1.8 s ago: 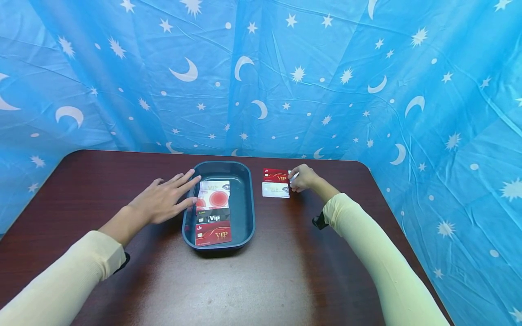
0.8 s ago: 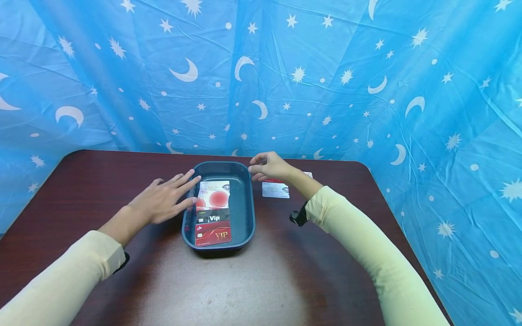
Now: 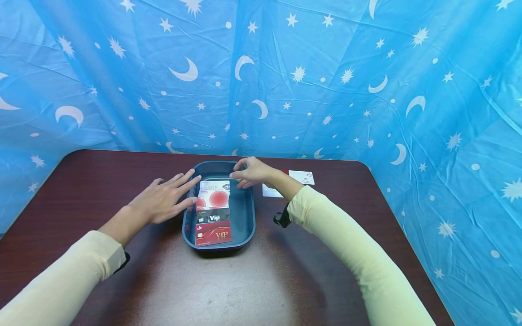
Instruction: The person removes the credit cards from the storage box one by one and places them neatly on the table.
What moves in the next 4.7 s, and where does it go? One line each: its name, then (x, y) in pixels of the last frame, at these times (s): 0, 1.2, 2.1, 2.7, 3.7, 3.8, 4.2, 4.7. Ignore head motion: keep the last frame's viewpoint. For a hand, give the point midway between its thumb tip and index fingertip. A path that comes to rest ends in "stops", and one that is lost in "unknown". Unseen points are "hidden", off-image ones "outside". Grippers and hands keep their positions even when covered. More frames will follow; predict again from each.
white card with red circle: (213, 200) (213, 200) (211, 199) (212, 197) (208, 196) (208, 196) (212, 194) (233, 182)
right hand: (226, 174) (216, 180) (212, 181) (212, 177) (211, 184) (211, 184) (215, 182) (237, 172)

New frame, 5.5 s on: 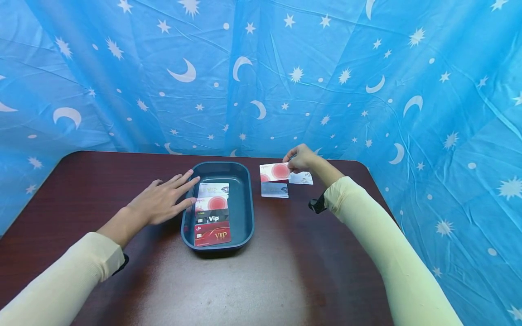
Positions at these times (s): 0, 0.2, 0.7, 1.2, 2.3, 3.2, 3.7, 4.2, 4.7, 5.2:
white card with red circle: (275, 172) (282, 174) (296, 181) (301, 186) (304, 192) stops
right hand: (280, 166) (288, 167) (300, 174) (306, 181) (308, 187) (309, 186) (295, 166) (266, 164) (239, 178) (227, 193)

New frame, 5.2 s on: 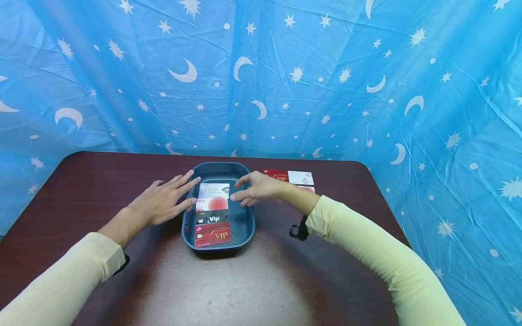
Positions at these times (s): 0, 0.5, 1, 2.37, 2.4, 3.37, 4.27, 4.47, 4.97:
right hand: (227, 193) (218, 208) (214, 216) (210, 218) (210, 217) (207, 216) stops

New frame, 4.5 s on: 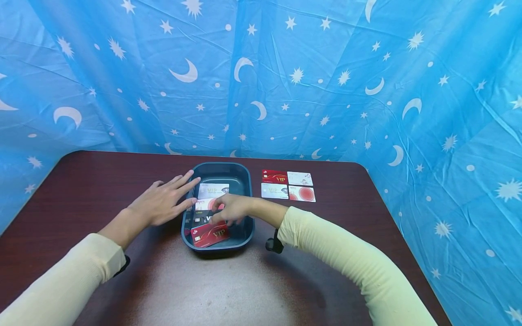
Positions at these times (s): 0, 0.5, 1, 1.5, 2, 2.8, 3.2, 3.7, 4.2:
red VIP card: (210, 234) (210, 234) (210, 234) (208, 232) (209, 231) (235, 194) (255, 187) (277, 183) (280, 196)
right hand: (204, 218) (205, 218) (205, 216) (205, 216) (206, 217) (237, 185) (258, 179) (281, 177) (283, 189)

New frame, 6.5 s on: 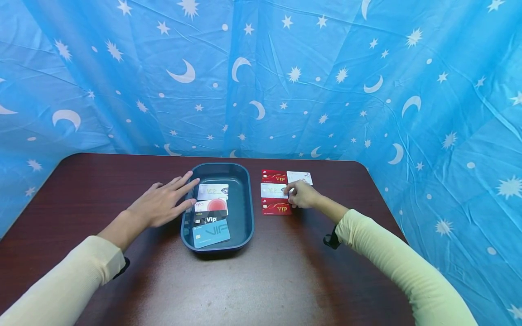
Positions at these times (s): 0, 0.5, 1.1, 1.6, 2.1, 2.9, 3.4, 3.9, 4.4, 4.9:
right hand: (280, 198) (270, 188) (237, 188) (221, 202) (212, 212) (206, 215) (208, 211) (207, 212) (207, 212) (209, 219)

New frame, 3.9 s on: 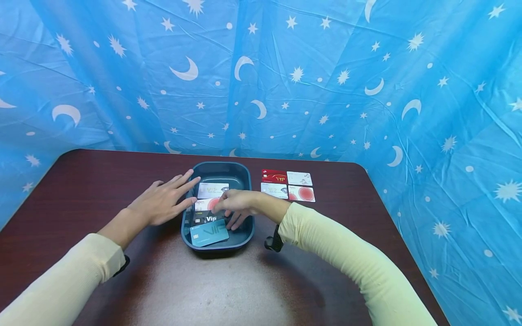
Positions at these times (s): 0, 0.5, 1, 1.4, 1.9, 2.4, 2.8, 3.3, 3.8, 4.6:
light blue VIP card: (209, 233) (208, 231) (208, 230) (213, 223) (242, 203) (272, 193) (289, 189) (303, 199) (306, 205) (306, 208)
right hand: (208, 210) (208, 211) (210, 218) (216, 211) (245, 192) (275, 186) (294, 183) (308, 191) (311, 198) (310, 203)

